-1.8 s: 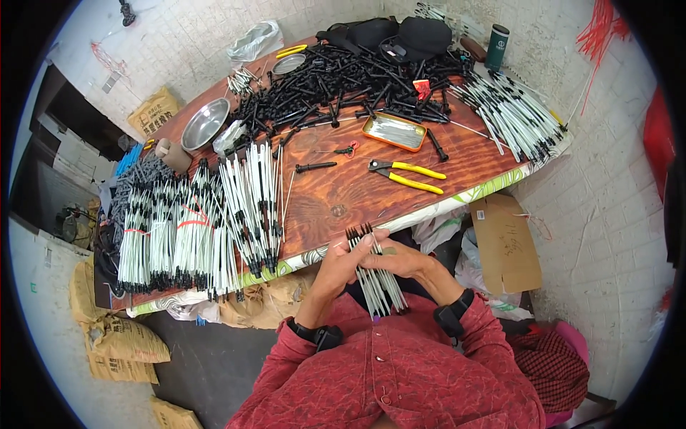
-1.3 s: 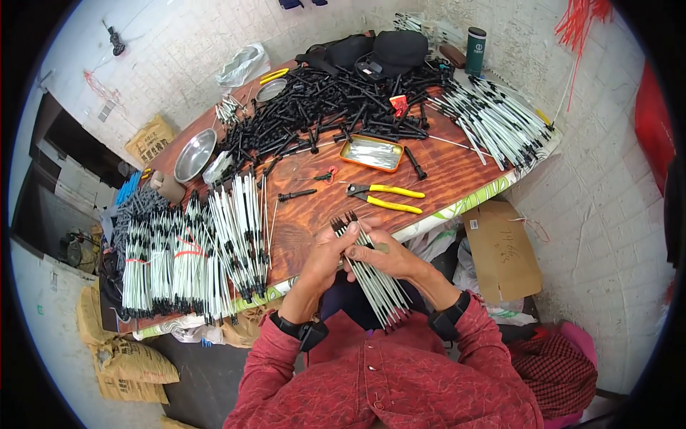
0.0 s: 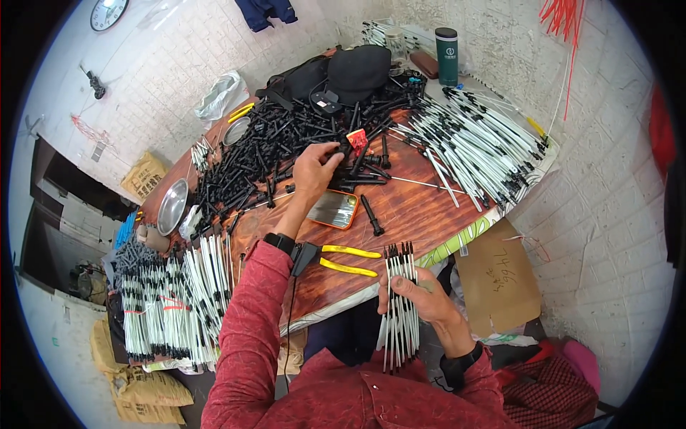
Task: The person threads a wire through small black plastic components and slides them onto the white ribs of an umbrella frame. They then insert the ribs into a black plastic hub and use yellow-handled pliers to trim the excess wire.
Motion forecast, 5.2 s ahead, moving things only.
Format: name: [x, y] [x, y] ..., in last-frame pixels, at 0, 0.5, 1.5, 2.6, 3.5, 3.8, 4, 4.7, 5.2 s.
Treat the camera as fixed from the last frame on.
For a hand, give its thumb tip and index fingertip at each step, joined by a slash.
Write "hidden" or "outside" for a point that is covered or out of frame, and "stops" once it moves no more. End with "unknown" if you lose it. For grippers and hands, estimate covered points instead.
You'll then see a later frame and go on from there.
bundle of white umbrella ribs threaded on wire: [400, 306] [354, 334] [308, 354] [320, 344] [312, 346] [312, 347] [308, 346] [303, 345] [308, 342]
black plastic hub: [342, 148] [298, 287] [276, 313] [291, 299] [287, 304] [281, 308] [277, 308] stops
left hand: [337, 153]/[334, 142] [287, 287]/[297, 271] [268, 322]/[271, 296] [281, 310]/[293, 283] [278, 317]/[285, 286] [280, 328]/[280, 289] [280, 328]/[276, 288] [275, 322]/[276, 288] [275, 320]/[275, 288]
right hand: [396, 278]/[381, 283] [340, 313]/[331, 318] [291, 337]/[292, 336] [306, 326]/[302, 323] [293, 331]/[293, 323] [292, 333]/[291, 325] [289, 334]/[288, 325] [281, 334]/[280, 321] [286, 331]/[284, 318]

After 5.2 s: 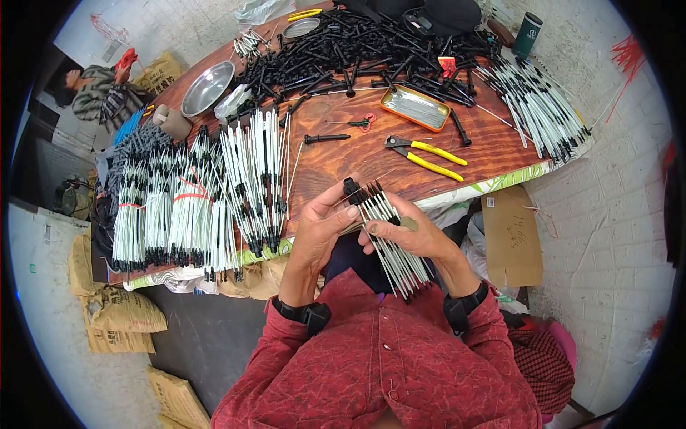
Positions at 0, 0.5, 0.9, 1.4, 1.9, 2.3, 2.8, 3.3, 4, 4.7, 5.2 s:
bundle of white umbrella ribs threaded on wire: [390, 240] [389, 235] [385, 234] [352, 234] [349, 241] [347, 250] [345, 254] [344, 254] [352, 258] [370, 265] [365, 255]
black plastic hub: [354, 192] [354, 192] [347, 190] [320, 190] [323, 200] [321, 212] [319, 216] [319, 218] [330, 225] [362, 229] [357, 216]
left hand: [357, 210]/[353, 176] [359, 211]/[353, 178] [351, 205]/[345, 175] [320, 205]/[314, 177] [323, 211]/[320, 186] [317, 222]/[320, 196] [317, 226]/[317, 201] [315, 228]/[322, 204] [325, 233]/[330, 213] [349, 239]/[356, 218] [352, 233]/[358, 212]
right hand: [371, 224]/[360, 212] [372, 221]/[362, 212] [366, 218]/[354, 206] [336, 219]/[329, 212] [338, 229]/[332, 223] [336, 235]/[336, 236] [334, 239]/[341, 241] [334, 243]/[340, 243] [345, 247]/[350, 249] [367, 254]/[371, 256] [367, 240]/[373, 241]

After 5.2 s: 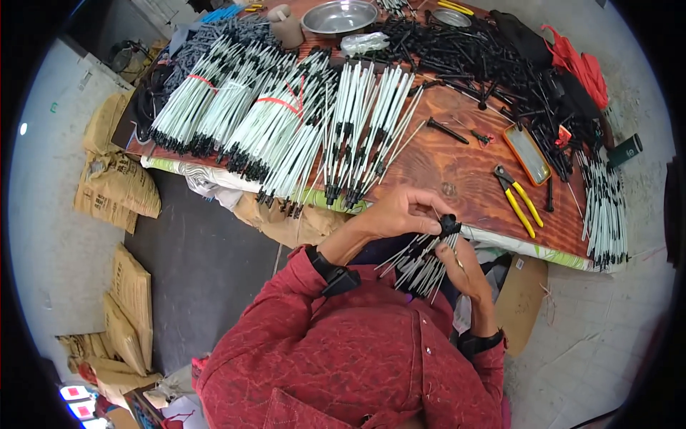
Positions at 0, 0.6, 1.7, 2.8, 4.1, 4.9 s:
bundle of white umbrella ribs threaded on wire: [427, 261] [423, 277] [419, 275] [417, 261] stops
black plastic hub: [449, 225] [439, 248] [438, 243] [417, 225] [418, 225] [407, 225]
left hand: [438, 238]/[451, 221] [429, 259]/[441, 240] [426, 250]/[439, 223] [406, 236]/[414, 213] [407, 236]/[413, 214] [398, 237]/[406, 210]
right hand: [440, 250]/[436, 252] [429, 269]/[424, 271] [430, 264]/[422, 266] [419, 250]/[410, 249] [417, 258]/[417, 250] [415, 255]/[414, 249]

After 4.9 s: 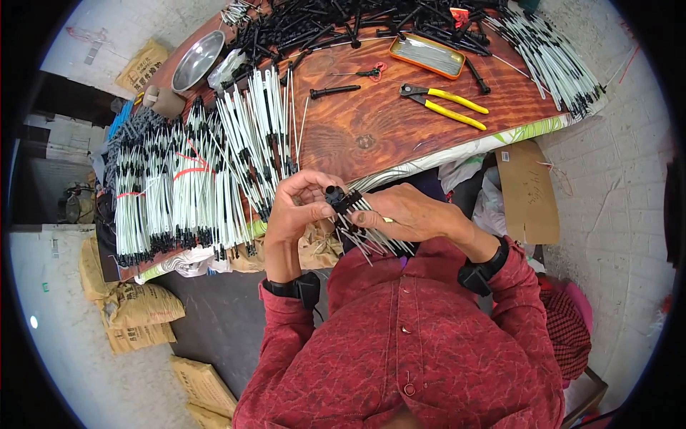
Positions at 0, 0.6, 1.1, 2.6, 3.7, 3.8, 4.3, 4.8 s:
bundle of white umbrella ribs threaded on wire: [368, 226] [371, 227] [376, 235] [370, 215] [364, 217] [364, 212] [365, 216] [370, 209]
black plastic hub: [336, 197] [345, 204] [356, 217] [346, 180] [344, 181] [344, 174] [342, 182] [345, 172]
left hand: [333, 214]/[328, 184] [337, 219]/[338, 188] [346, 224]/[350, 166] [347, 194]/[349, 170] [349, 190]/[351, 160] [346, 185]/[350, 156] [348, 198]/[352, 169] [348, 188]/[352, 156]
right hand: [359, 220]/[363, 212] [364, 220]/[374, 219] [373, 240]/[370, 222] [369, 202]/[378, 200] [363, 202]/[366, 199] [365, 198]/[369, 198] [364, 204]/[372, 205] [366, 204]/[373, 200]

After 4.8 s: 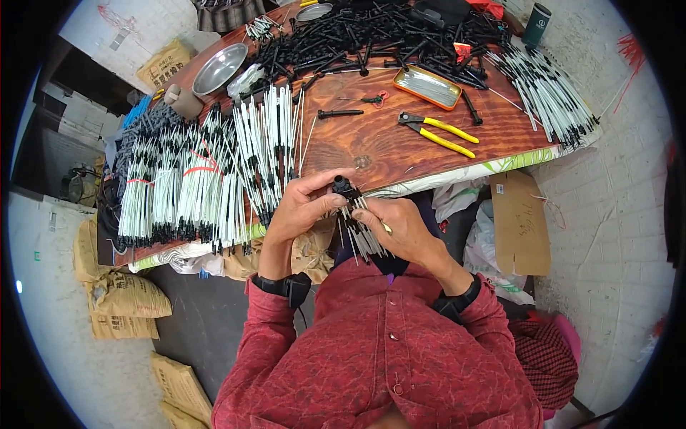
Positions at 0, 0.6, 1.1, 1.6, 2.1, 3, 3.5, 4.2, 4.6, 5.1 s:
bundle of white umbrella ribs threaded on wire: [361, 223] [364, 221] [366, 218] [371, 214] [370, 235] [362, 229] [363, 226] [364, 228] [366, 231] [344, 224]
black plastic hub: [342, 187] [347, 185] [348, 176] [353, 171] [358, 192] [343, 194] [344, 190] [352, 189] [355, 195] [331, 190]
left hand: [343, 201]/[350, 173] [348, 200]/[352, 171] [354, 190]/[355, 163] [358, 186]/[359, 158] [361, 203]/[362, 179] [348, 209]/[353, 185] [350, 207]/[354, 183] [354, 201]/[358, 181] [364, 209]/[365, 183] [339, 202]/[341, 182]
right hand: [358, 217]/[365, 216] [362, 208]/[373, 209] [360, 205]/[370, 197] [363, 202]/[370, 189] [363, 217]/[376, 206] [363, 214]/[375, 218] [362, 210]/[376, 216] [366, 209]/[377, 214] [365, 211]/[375, 215] [343, 213]/[355, 218]

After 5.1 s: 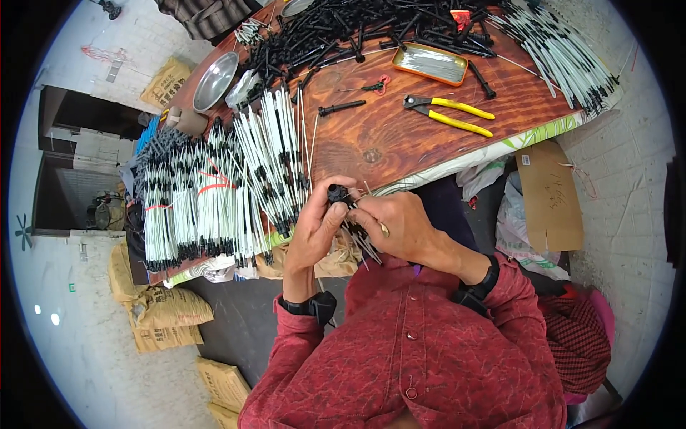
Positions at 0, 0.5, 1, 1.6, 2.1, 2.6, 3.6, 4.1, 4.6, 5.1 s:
black plastic hub: [339, 195] [324, 201] [323, 201] [326, 197] [328, 194] [318, 206] [336, 203] [344, 199] [349, 200] [351, 202]
left hand: [348, 208]/[349, 184] [335, 212]/[337, 190] [334, 212]/[334, 186] [338, 207]/[339, 184] [339, 203]/[342, 187] [335, 213]/[333, 197] [350, 213]/[345, 193] [360, 207]/[356, 192] [365, 210]/[360, 196] [364, 212]/[362, 197]
right hand: [355, 216]/[369, 219] [348, 240]/[354, 225] [351, 228]/[352, 214] [352, 216]/[356, 214] [356, 221]/[358, 218] [350, 229]/[355, 222] [364, 207]/[357, 197] [366, 209]/[359, 189] [449, 140]/[449, 114] [446, 142]/[446, 140]

